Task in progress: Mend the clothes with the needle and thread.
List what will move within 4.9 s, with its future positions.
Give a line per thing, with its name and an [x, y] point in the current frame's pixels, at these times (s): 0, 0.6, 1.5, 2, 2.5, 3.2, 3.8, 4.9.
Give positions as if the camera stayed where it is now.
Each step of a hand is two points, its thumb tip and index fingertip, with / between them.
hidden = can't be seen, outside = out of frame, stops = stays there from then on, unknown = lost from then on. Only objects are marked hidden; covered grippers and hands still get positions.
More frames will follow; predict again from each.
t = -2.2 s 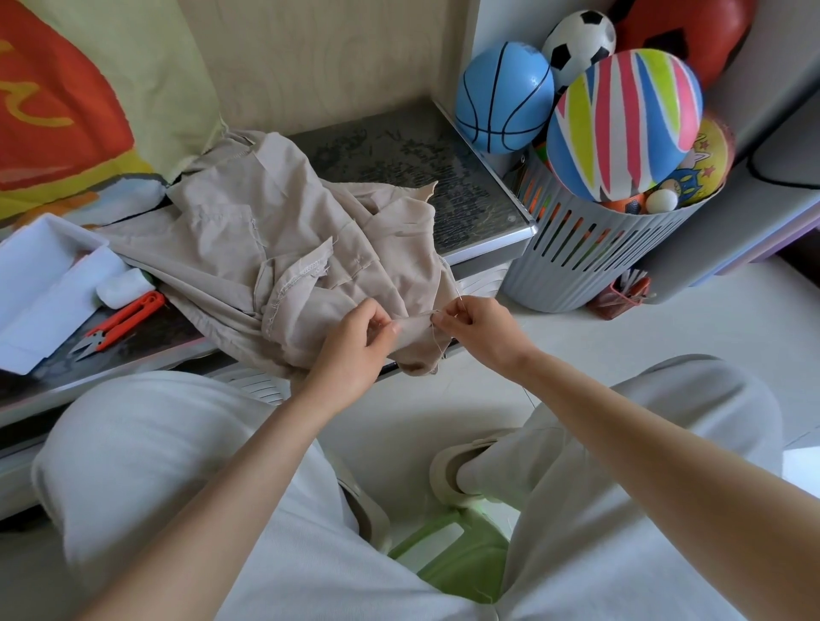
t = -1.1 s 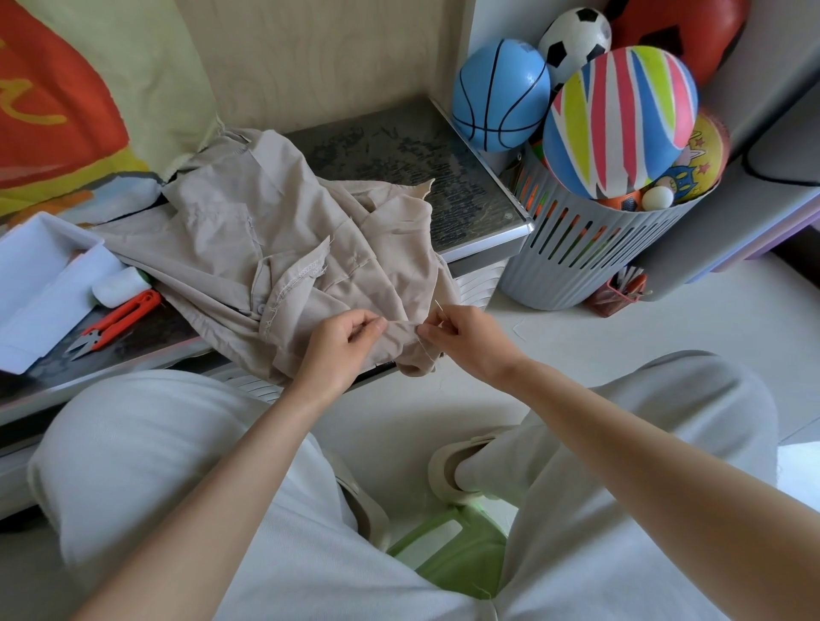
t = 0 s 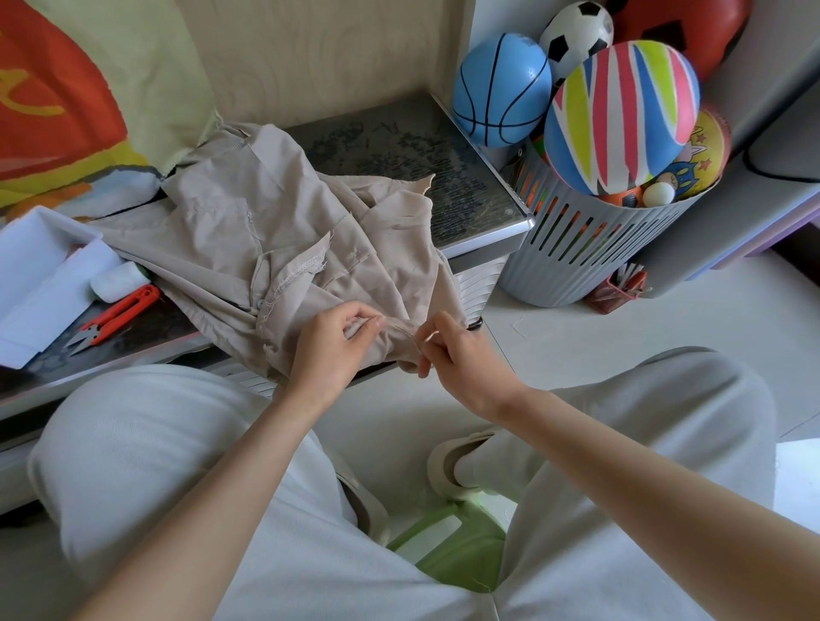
sewing needle with white thread: [429, 335] [406, 333] [394, 320] [400, 300] [439, 272] [456, 318] [462, 347] [479, 349]
left hand: [380, 318]/[381, 324] [387, 322]/[384, 331] [379, 310]/[376, 321] [391, 323]/[394, 330] [389, 338]/[395, 348] [392, 338]/[388, 350] stops
right hand: [429, 339]/[418, 343] [412, 336]/[410, 344] [396, 330]/[398, 321] [396, 308]/[399, 325] [439, 278]/[426, 287] [449, 317]/[448, 335] [427, 366]/[439, 385] [470, 361]/[474, 375]

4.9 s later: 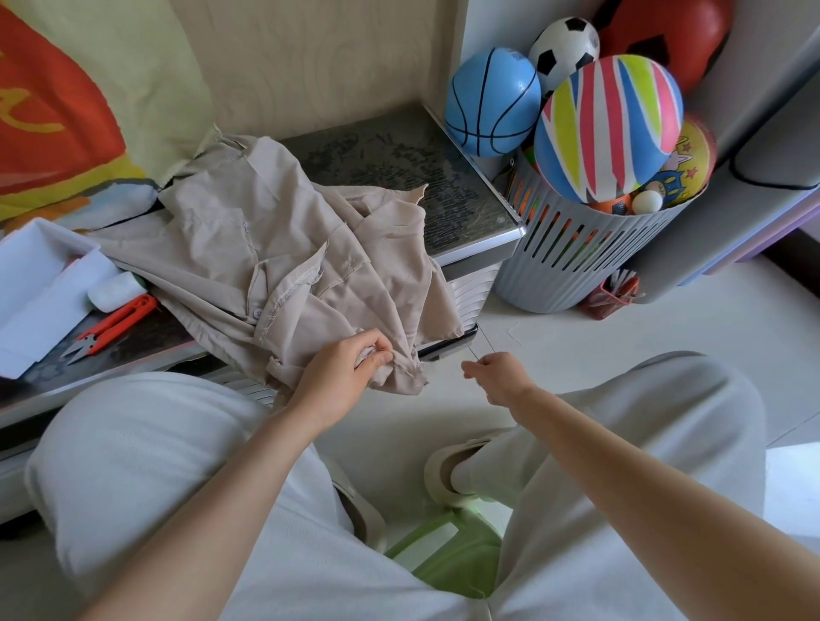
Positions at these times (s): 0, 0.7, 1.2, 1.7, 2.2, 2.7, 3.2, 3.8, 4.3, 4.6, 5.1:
sewing needle with white thread: [473, 355] [432, 332] [472, 334] [504, 364] [495, 344] [447, 301] [498, 282] [555, 314] [476, 347] [453, 357] [438, 367]
left hand: [389, 349]/[385, 362] [385, 352]/[395, 361] [376, 345]/[380, 356] [377, 351]/[379, 362] [379, 350]/[380, 366] [392, 355]/[395, 360] [476, 339]/[488, 352] [404, 325]/[418, 349] [354, 456]/[339, 399] [318, 418]/[330, 402] [318, 385]/[330, 376]
right hand: [464, 367]/[468, 381] [443, 327]/[426, 329] [484, 334]/[467, 347] [527, 371]/[503, 376] [503, 345]/[489, 371] [444, 308]/[423, 322] [494, 284]/[474, 294] [560, 316]/[552, 310] [464, 354]/[473, 362] [434, 369]/[439, 369] [419, 379]/[410, 371]

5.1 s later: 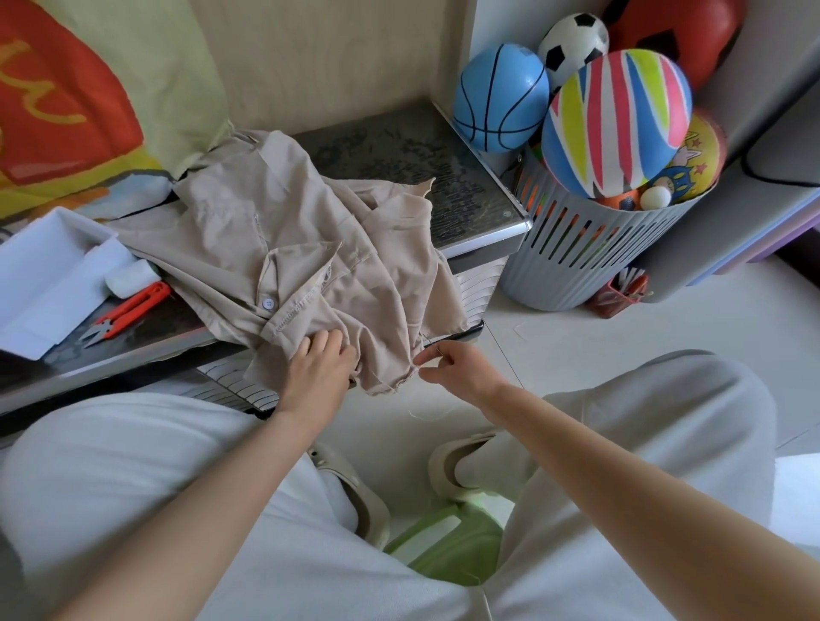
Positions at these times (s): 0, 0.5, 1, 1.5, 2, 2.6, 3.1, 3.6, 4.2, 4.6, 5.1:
beige shirt: [309, 255] [309, 256] [307, 256] [293, 243] [305, 227] [302, 230] [288, 228] [288, 224] [296, 222] [301, 221] [310, 218]
sewing needle with white thread: [442, 357] hidden hidden hidden hidden hidden [381, 205] [389, 186] [408, 189] [405, 204] [411, 192]
left hand: [323, 375]/[336, 365] [333, 360]/[337, 354] [290, 323]/[313, 323] [283, 248]/[287, 251] [313, 223]/[324, 220] [326, 275]/[341, 269] [374, 271]/[354, 249] [340, 240]/[351, 240] [350, 231]/[355, 227] [369, 226]/[370, 239] [382, 242]/[382, 242]
right hand: [423, 369]/[414, 361] [433, 377]/[435, 332] [398, 343]/[417, 316] [421, 235]/[423, 239] [426, 203]/[435, 186] [379, 282]/[378, 276] [375, 214]/[381, 222] [385, 198]/[389, 207] [407, 202]/[409, 208] [407, 215]/[408, 223] [426, 187]/[402, 202]

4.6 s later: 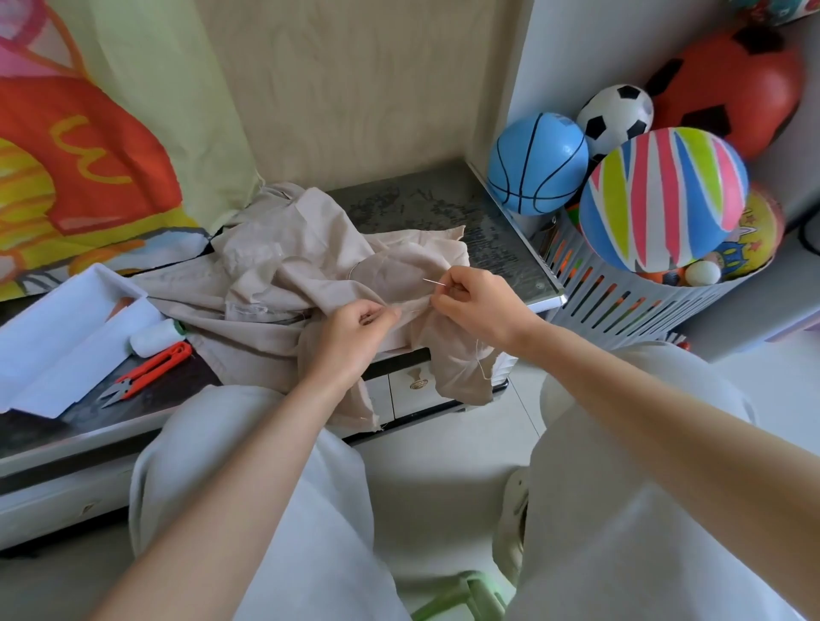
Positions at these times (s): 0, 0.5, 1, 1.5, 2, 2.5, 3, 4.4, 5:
sewing needle with white thread: [434, 282] [442, 271] [423, 317] [416, 320] [412, 320] [406, 321] [404, 316] [362, 300] [378, 310]
left hand: [395, 302]/[396, 313] [408, 321]/[408, 321] [395, 319]/[395, 326] [385, 320]/[390, 325] [388, 319]/[397, 323] [399, 327]/[409, 330] [396, 322]/[408, 327] [374, 317]/[384, 326] [381, 314]/[384, 322]
right hand: [436, 294]/[436, 301] [458, 268]/[432, 280] [427, 314]/[421, 322] [420, 317]/[416, 326] [417, 324]/[413, 333] [409, 330]/[403, 339] [415, 323]/[404, 332] [417, 288]/[417, 280] [382, 295]/[377, 310]

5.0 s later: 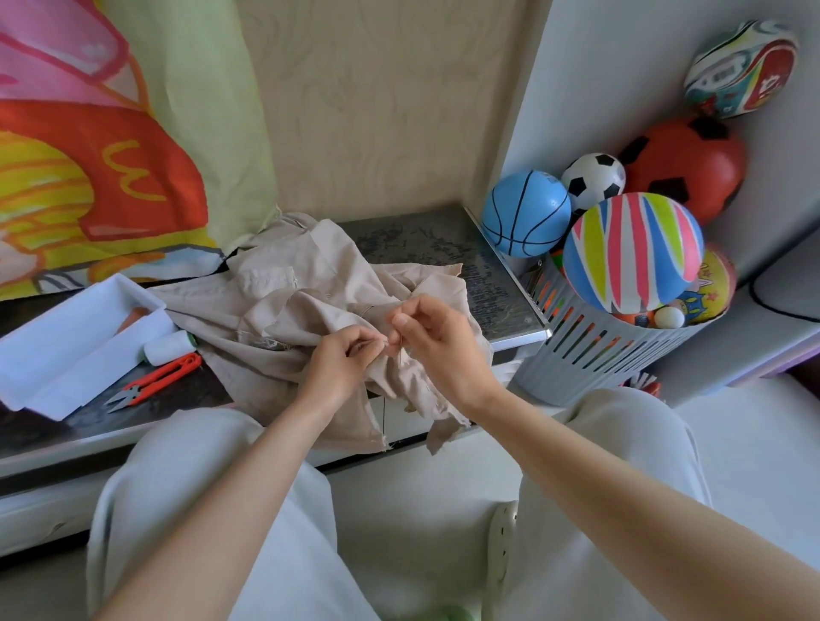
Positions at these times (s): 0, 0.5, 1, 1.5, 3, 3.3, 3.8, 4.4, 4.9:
sewing needle with white thread: [392, 329] [442, 375] [402, 346] [409, 353] [406, 375] [395, 435] [407, 375] [455, 342] [452, 341]
left hand: [388, 336]/[392, 343] [373, 338]/[384, 339] [393, 343]/[392, 332] [395, 348]/[389, 328] [385, 346]/[387, 330] [384, 346]/[387, 331] [400, 355]/[399, 341] [345, 368]/[358, 366] [351, 347]/[364, 330]
right hand: [395, 316]/[392, 329] [420, 389]/[428, 398] [394, 359]/[399, 375] [398, 367]/[405, 369] [392, 381]/[399, 400] [395, 432]/[390, 440] [405, 369]/[420, 349] [446, 340]/[446, 343] [438, 345]/[445, 350]

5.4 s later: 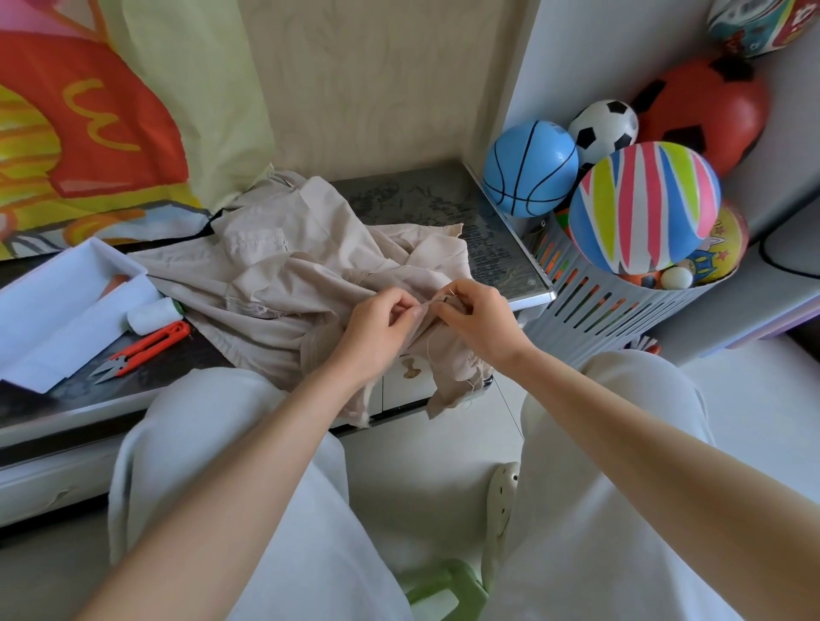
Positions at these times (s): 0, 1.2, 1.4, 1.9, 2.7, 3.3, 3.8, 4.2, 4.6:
sewing needle with white thread: [445, 294] [417, 307] [412, 312] [410, 318] [397, 312] [410, 311] [422, 317] stops
left hand: [418, 305]/[419, 310] [397, 302]/[401, 309] [393, 301]/[395, 307] [390, 302]/[388, 308] [388, 301]/[387, 309] [404, 314]/[410, 316] [410, 317]/[419, 317] stops
right hand: [433, 303]/[432, 305] [434, 310]/[422, 313] [432, 326]/[426, 334] [421, 322]/[419, 333] [414, 322]/[401, 318] [414, 303]/[408, 324] [418, 310]/[406, 324] [417, 308]/[408, 332] [412, 315]/[409, 325]

